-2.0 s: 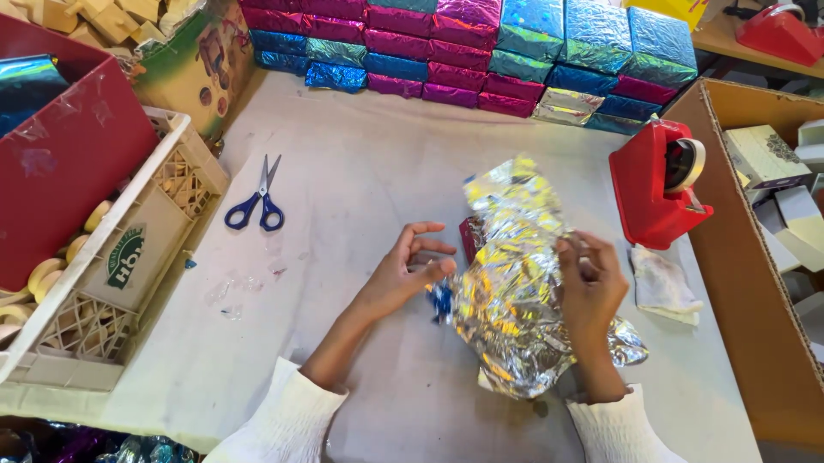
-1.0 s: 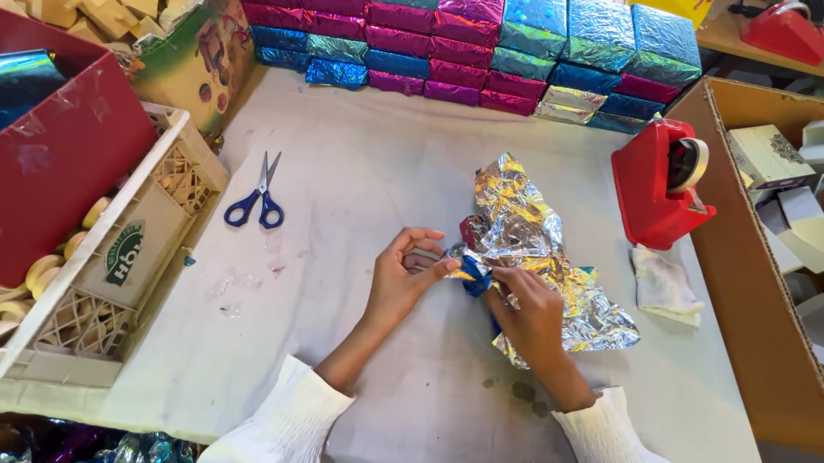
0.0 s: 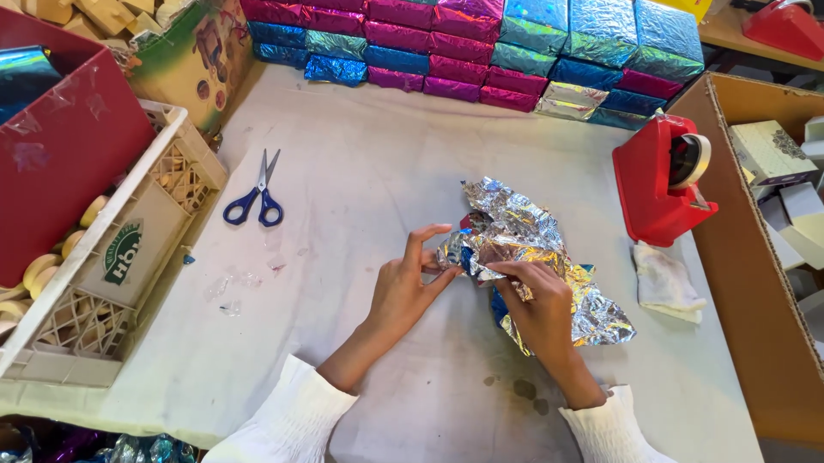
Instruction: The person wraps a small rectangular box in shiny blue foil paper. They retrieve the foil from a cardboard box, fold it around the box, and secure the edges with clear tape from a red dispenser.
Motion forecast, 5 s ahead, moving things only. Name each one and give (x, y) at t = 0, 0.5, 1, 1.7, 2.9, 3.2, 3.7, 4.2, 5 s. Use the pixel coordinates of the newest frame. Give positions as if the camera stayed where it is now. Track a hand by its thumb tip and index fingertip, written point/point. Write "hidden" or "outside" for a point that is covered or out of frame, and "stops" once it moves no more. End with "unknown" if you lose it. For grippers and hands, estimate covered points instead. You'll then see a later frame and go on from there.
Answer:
blue and silver foil sheet: (530, 257) (535, 245) (528, 257) (519, 258) (521, 260) (531, 249) (532, 250) (532, 244) (505, 238)
left hand: (458, 272)/(441, 225) (448, 267)/(420, 240) (454, 262)/(423, 223) (470, 283)/(426, 233) (467, 280)/(422, 249) (441, 262)/(402, 233) (402, 281)/(398, 242) (376, 281)/(390, 266) (410, 248)/(390, 207)
right hand: (496, 279)/(493, 263) (521, 267)/(519, 253) (493, 281)/(497, 264) (482, 288)/(492, 285) (481, 286)/(499, 288) (515, 276)/(518, 264) (502, 287)/(493, 270) (479, 304)/(481, 297) (488, 274)/(487, 248)

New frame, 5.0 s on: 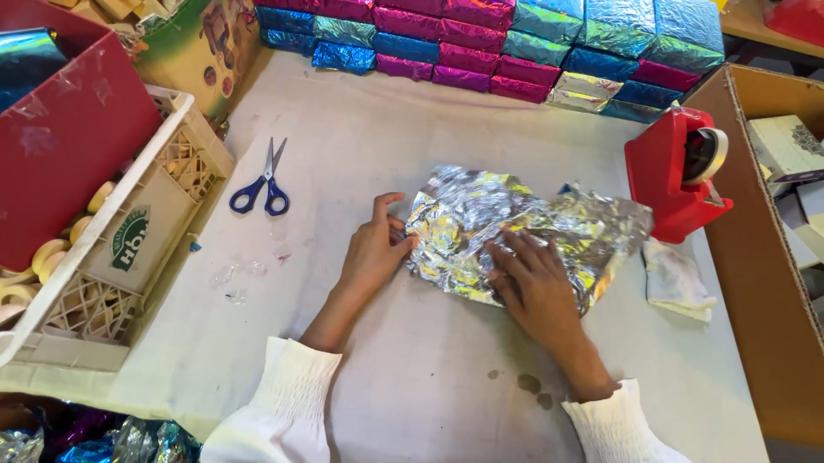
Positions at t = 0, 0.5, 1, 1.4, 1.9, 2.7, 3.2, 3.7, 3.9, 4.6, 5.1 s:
blue and silver foil sheet: (515, 231) (488, 231) (489, 242) (483, 229) (482, 232) (483, 236) (486, 235) (503, 229) (507, 232) (511, 244) (494, 247)
left hand: (418, 240)/(399, 198) (386, 220)/(367, 208) (475, 328)/(485, 282) (451, 268)/(462, 258) (465, 276)/(467, 266) (482, 291)/(473, 280) (489, 297)/(472, 287) (498, 294)/(477, 269) (482, 278)/(474, 269) (451, 248)/(444, 233) (432, 231)/(412, 212)
right hand: (497, 268)/(497, 241) (557, 243)/(595, 209) (545, 251)/(566, 213) (479, 328)/(489, 270) (510, 281)/(514, 251) (510, 292)/(501, 269) (513, 281)/(509, 272) (508, 284)/(504, 269) (505, 280)/(505, 272) (510, 268)/(513, 264) (442, 369)/(433, 334)

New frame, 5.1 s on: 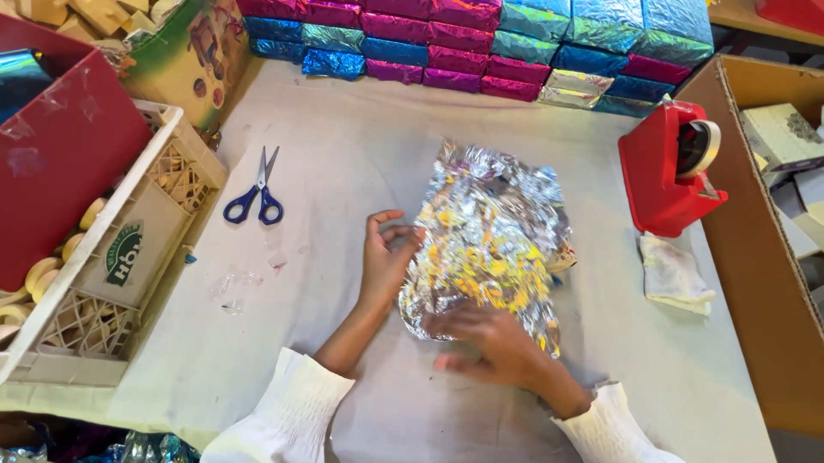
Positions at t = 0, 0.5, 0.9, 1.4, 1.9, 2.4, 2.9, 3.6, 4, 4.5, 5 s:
blue and silver foil sheet: (484, 247) (461, 239) (452, 229) (440, 220) (451, 227) (455, 229) (451, 233) (451, 233) (475, 249) (465, 250) (475, 250)
small white and red box: (561, 255) (561, 255) (561, 255) (561, 255) (561, 255) (561, 255) (544, 244) (580, 227) (610, 219) (501, 252) (488, 248)
left hand: (422, 233)/(402, 214) (396, 216)/(372, 198) (401, 217)/(385, 192) (445, 260)/(451, 218) (450, 277)/(420, 213) (450, 293)/(409, 216) (462, 285)/(443, 216) (446, 277)/(444, 233) (456, 285)/(458, 264) (433, 238)/(428, 221) (451, 251)/(423, 226)
right hand: (435, 371)/(425, 336) (523, 267)/(552, 241) (547, 242)/(565, 236) (500, 286)/(539, 230) (546, 278)/(548, 227) (493, 271)/(499, 228) (547, 243)/(562, 238) (593, 228)/(639, 213) (590, 252)/(643, 230) (506, 274)/(501, 255) (498, 281)/(484, 261)

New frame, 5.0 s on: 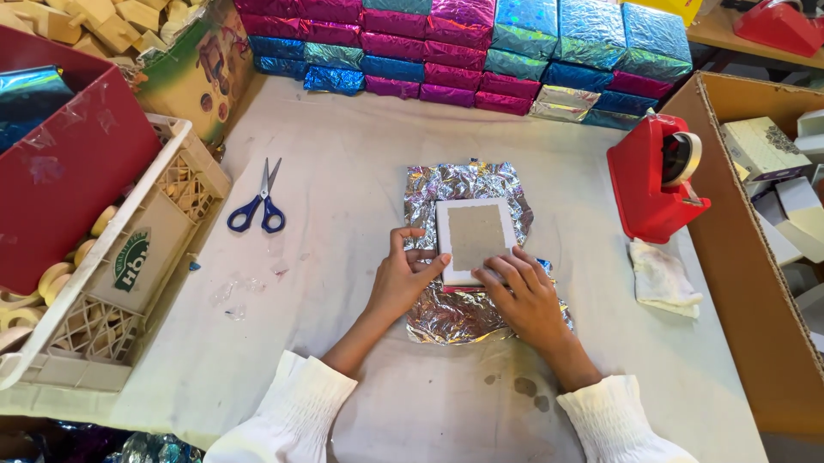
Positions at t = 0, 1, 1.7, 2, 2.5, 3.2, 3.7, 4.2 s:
blue and silver foil sheet: (469, 257) (511, 238) (492, 252) (496, 262) (493, 248) (489, 247) stops
small white and red box: (476, 242) (472, 239) (548, 210) (522, 227) (497, 235) (494, 236) (493, 233) (496, 229)
left hand: (446, 258)/(419, 235) (437, 252)/(403, 227) (482, 336)/(478, 316) (461, 304)/(462, 286) (455, 296)/(432, 241) (452, 298)/(432, 241) (461, 294)/(448, 257) (461, 306)/(466, 296)
right hand: (491, 287)/(478, 266) (541, 256)/(519, 244) (588, 241)/(551, 239) (581, 245)/(559, 249) (550, 245)/(543, 239) (511, 276)/(526, 234) (523, 260)/(548, 221) (540, 286)/(560, 241)

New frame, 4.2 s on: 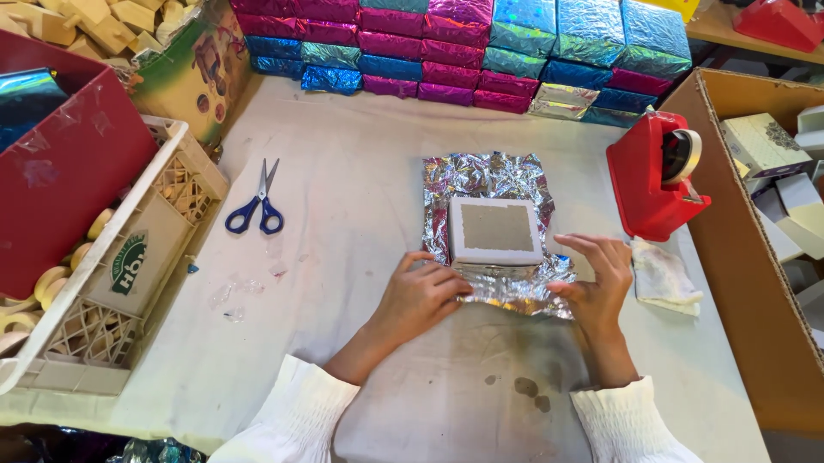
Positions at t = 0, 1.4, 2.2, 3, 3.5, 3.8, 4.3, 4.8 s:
small white and red box: (494, 230) (494, 230) (494, 223) (495, 239) (503, 237) (503, 234) (502, 234) (549, 247)
left hand: (461, 304)/(466, 294) (470, 273)/(469, 252) (479, 228)/(468, 211) (480, 261)/(474, 227) (477, 261)/(471, 231) (480, 257)/(472, 230) (475, 250)/(473, 224) (456, 194)/(451, 173)
right hand: (541, 284)/(560, 238) (489, 282)/(501, 246) (479, 288)/(493, 244) (560, 241)/(589, 212) (568, 256)/(576, 237) (577, 243)/(584, 234) (479, 295)/(493, 261) (477, 306)/(493, 266)

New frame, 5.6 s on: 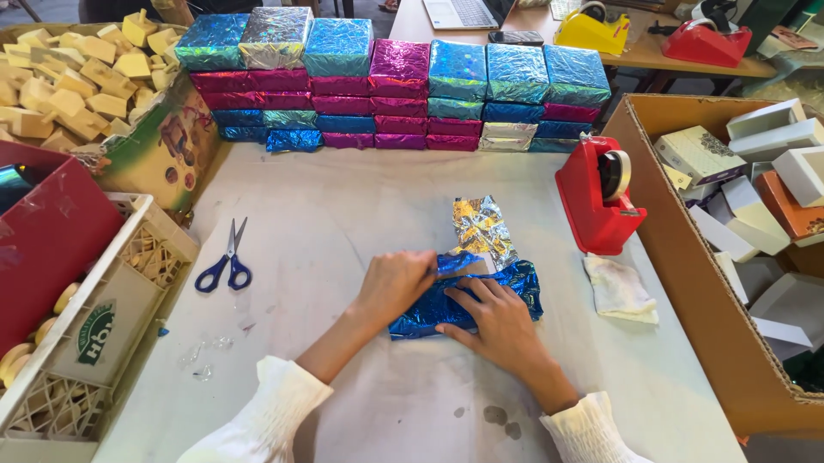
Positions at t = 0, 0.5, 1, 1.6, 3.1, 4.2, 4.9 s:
left hand: (435, 275)/(428, 270) (437, 308)/(429, 298) (443, 314)/(432, 296) (448, 328)/(433, 295) (480, 226)/(474, 219) (485, 292)/(482, 245) (492, 342)/(489, 248)
right hand: (438, 328)/(451, 292) (459, 315)/(465, 277) (464, 314)/(459, 280) (456, 321)/(447, 291) (460, 325)/(452, 296) (463, 333)/(471, 300) (487, 320)/(487, 300)

